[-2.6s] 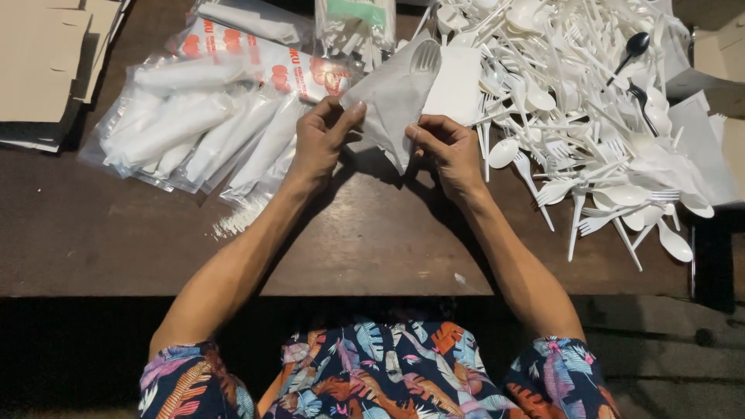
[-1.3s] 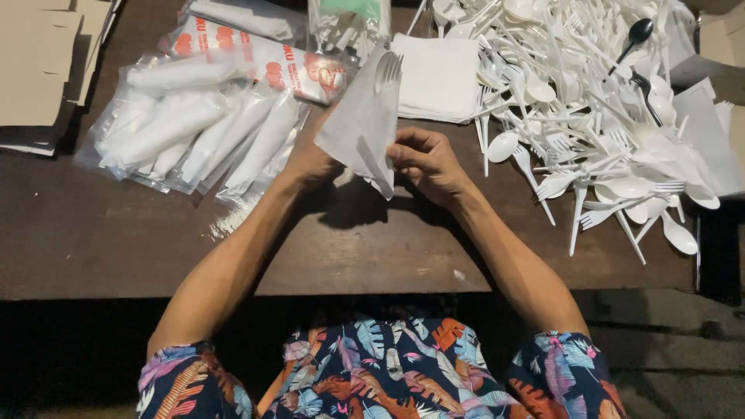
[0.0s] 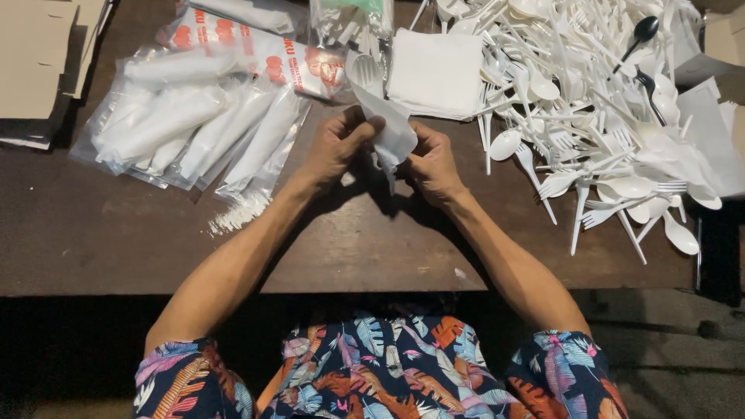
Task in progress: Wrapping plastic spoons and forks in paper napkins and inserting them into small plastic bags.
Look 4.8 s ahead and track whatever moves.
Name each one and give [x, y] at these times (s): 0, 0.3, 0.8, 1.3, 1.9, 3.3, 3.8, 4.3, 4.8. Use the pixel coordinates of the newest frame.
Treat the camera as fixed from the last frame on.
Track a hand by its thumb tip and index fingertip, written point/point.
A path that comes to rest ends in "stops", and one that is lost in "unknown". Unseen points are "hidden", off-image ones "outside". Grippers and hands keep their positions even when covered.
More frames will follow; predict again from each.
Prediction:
plastic fork and spoon in white napkin: [382, 119] [373, 111] [387, 118] [388, 118] [370, 119] [381, 119] [379, 120] [384, 124] [406, 114]
left hand: [382, 124]/[380, 125] [374, 113]/[369, 124] [391, 124]/[385, 129] [390, 121]/[382, 132] [351, 94]/[353, 104] [383, 125]/[374, 118] [387, 129]/[380, 117] [388, 132]/[377, 107] [375, 122]/[376, 108]
right hand: [380, 154]/[390, 140] [426, 125]/[396, 126] [411, 116]/[408, 129] [413, 121]/[402, 114] [378, 148]/[384, 142] [403, 138]/[412, 123] [387, 138]/[392, 114] [383, 144]/[398, 112] [404, 131]/[408, 113]

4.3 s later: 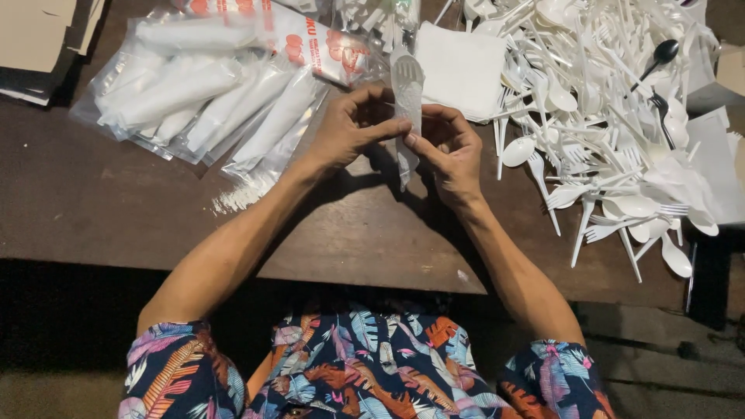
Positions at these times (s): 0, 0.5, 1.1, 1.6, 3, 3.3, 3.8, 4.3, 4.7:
plastic fork and spoon in white napkin: [407, 116] [429, 108] [434, 121] [440, 119] [534, 89] [508, 95] [498, 101] stops
left hand: [412, 125]/[402, 98] [401, 113]/[400, 99] [416, 142]/[413, 123] [417, 144]/[419, 128] [361, 74]/[364, 65] [351, 70]/[332, 66] [346, 66]/[348, 66] [341, 68]/[341, 74] [334, 39]/[336, 40]
right hand: [404, 137]/[422, 106] [426, 126]/[430, 108] [426, 121]/[430, 112] [435, 114]/[440, 113] [541, 78]/[538, 83] [513, 87]/[508, 88] [503, 92]/[499, 91] [499, 97]/[497, 91] [499, 96]/[497, 95]

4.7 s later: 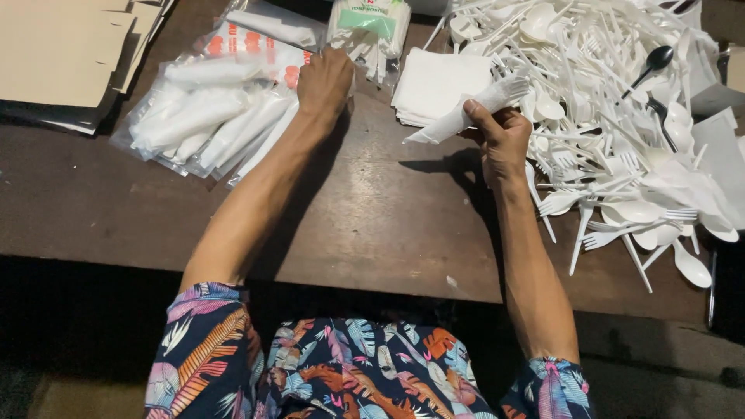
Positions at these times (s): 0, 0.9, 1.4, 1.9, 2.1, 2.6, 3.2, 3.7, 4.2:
left hand: [330, 66]/[333, 68] [338, 74]/[334, 75] [344, 85]/[335, 81] [358, 71]/[330, 54] [348, 81]/[336, 79] [334, 67]/[343, 63] [356, 72]/[363, 68] [359, 75]/[351, 69] [358, 79]/[343, 73]

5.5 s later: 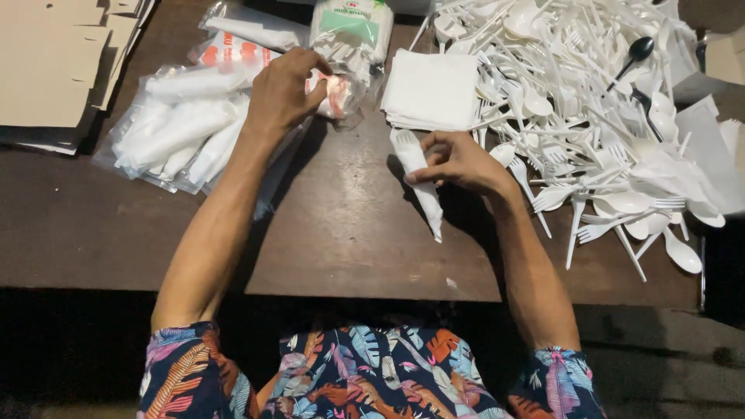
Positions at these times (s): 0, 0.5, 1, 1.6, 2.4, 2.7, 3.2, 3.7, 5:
small clear plastic bag: hidden hidden hidden hidden [355, 101] [375, 78] [369, 125] [350, 151] [362, 166]
left hand: [321, 85]/[325, 75] [306, 95]/[313, 83] [306, 94]/[307, 89] [305, 98]/[307, 93] [308, 97]/[308, 90] [307, 95]/[307, 92] [316, 108]/[350, 65] [371, 127]/[372, 121] [376, 150]/[373, 135]
right hand: [410, 181]/[418, 158] [413, 195]/[408, 171] [381, 122]/[382, 107] [342, 109]/[352, 107] [378, 99]/[372, 92] [412, 46]/[408, 42] [388, 73]/[377, 54] [391, 118]/[386, 111] [382, 142]/[386, 113]

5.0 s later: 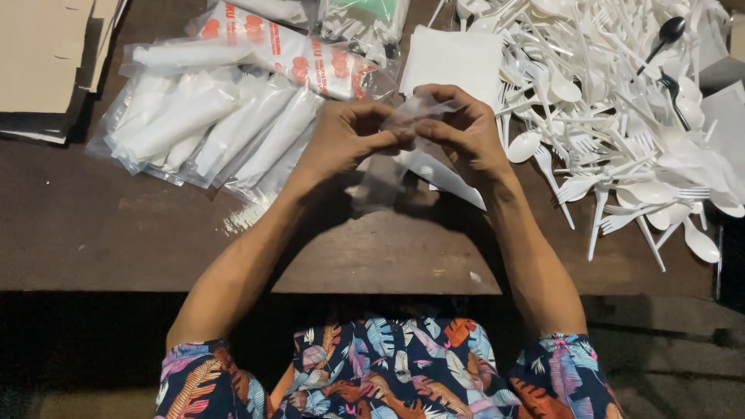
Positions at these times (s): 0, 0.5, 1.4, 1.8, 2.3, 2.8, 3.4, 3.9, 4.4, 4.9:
small clear plastic bag: [393, 154] [397, 150] [375, 158] [377, 131] [381, 137] [398, 128] [388, 139] [379, 136] [361, 117] [361, 113]
left hand: [412, 138]/[408, 121] [413, 141]/[405, 118] [388, 125]/[399, 136] [357, 142]/[375, 113] [359, 151]/[379, 113] [306, 116]/[308, 61] [400, 178]/[408, 110] [390, 158]/[399, 117] [369, 141]/[372, 98] [365, 136]/[364, 95]
right hand: [416, 128]/[419, 96] [409, 127]/[420, 101] [435, 126]/[434, 128] [466, 111]/[444, 110] [415, 159]/[415, 124] [449, 155]/[446, 107] [416, 148]/[411, 129] [425, 143]/[422, 119] [433, 171]/[435, 152] [438, 184]/[439, 165]

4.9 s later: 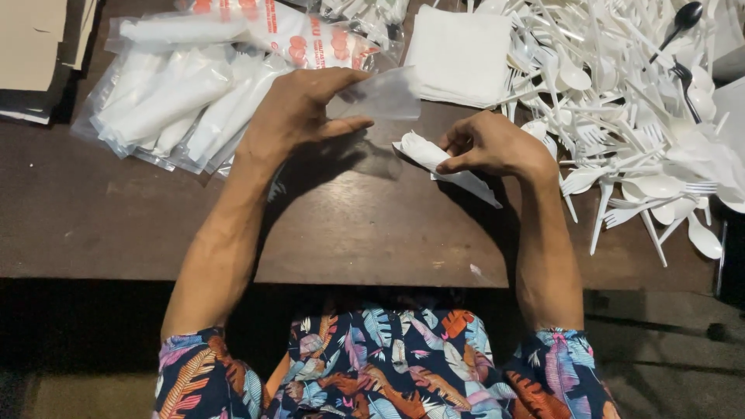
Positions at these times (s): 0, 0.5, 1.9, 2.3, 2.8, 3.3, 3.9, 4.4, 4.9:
plastic fork and spoon in white napkin: [448, 169] [451, 160] [528, 47] [511, 53] [476, 68] [436, 88] [416, 99] [406, 114] [398, 117]
small clear plastic bag: [363, 100] [363, 99] [373, 98] [384, 104] [383, 101] [384, 102] [385, 109] [379, 134] [376, 130]
left hand: [367, 124]/[367, 81] [367, 122]/[368, 80] [379, 118]/[377, 81] [397, 126]/[387, 86] [401, 111]/[386, 76] [395, 113]/[382, 77] [409, 127]/[390, 80] [391, 106]/[391, 102] [392, 112]/[383, 79]
right hand: [442, 175]/[443, 155] [442, 165]/[438, 151] [530, 47]/[540, 23] [506, 56]/[519, 31] [480, 66]/[493, 40] [439, 90]/[449, 85] [442, 83]/[446, 82] [428, 96]/[442, 89] [443, 85]/[443, 80]

